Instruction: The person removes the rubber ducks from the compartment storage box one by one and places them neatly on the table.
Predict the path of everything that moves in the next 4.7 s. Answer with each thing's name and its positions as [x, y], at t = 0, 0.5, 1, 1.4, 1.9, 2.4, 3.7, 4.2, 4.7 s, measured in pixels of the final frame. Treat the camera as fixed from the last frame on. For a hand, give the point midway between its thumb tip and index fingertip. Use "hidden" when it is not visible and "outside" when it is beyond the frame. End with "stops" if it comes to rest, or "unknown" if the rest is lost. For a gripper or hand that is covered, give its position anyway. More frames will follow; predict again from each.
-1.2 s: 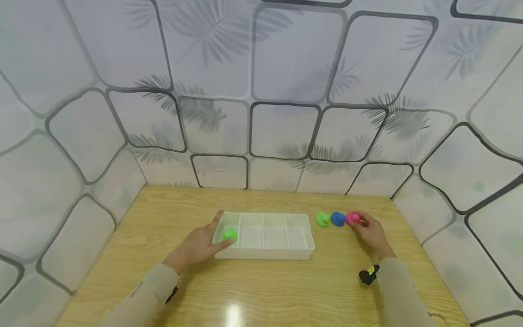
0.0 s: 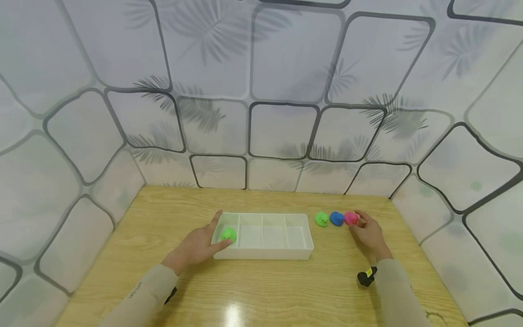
right hand: [352, 218] [349, 208] [321, 204] [297, 207] [269, 212] [249, 218] [229, 228] [226, 232] [225, 234]

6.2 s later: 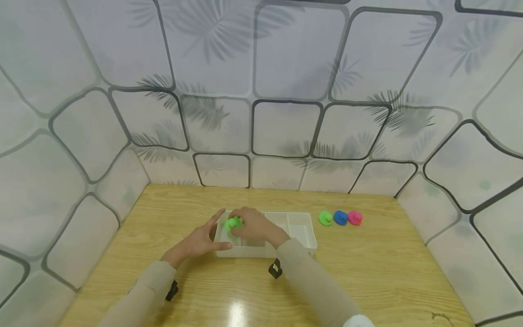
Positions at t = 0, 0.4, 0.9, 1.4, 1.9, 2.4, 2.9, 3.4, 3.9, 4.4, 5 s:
green rubber duck: [234, 223] [237, 216] [250, 212] [272, 208] [293, 207] [312, 207] [329, 207] [346, 209] [359, 210] [365, 210] [370, 213]
right hand: [230, 225] [234, 219] [247, 214] [268, 209] [291, 207] [312, 206] [330, 205] [347, 206] [359, 208] [366, 209] [371, 211]

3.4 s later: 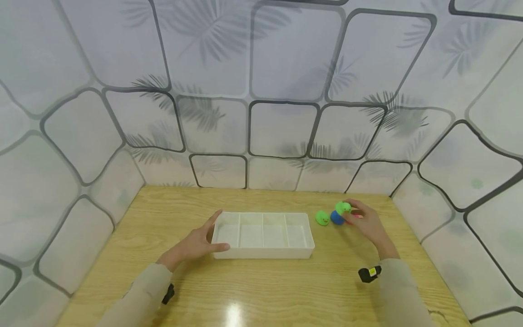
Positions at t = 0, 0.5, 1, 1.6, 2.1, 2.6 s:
green rubber duck: [343, 209] [355, 210] [362, 210] [367, 213] [366, 217] hidden
right hand: [343, 207] [355, 208] [362, 209] [367, 210] [366, 215] unknown

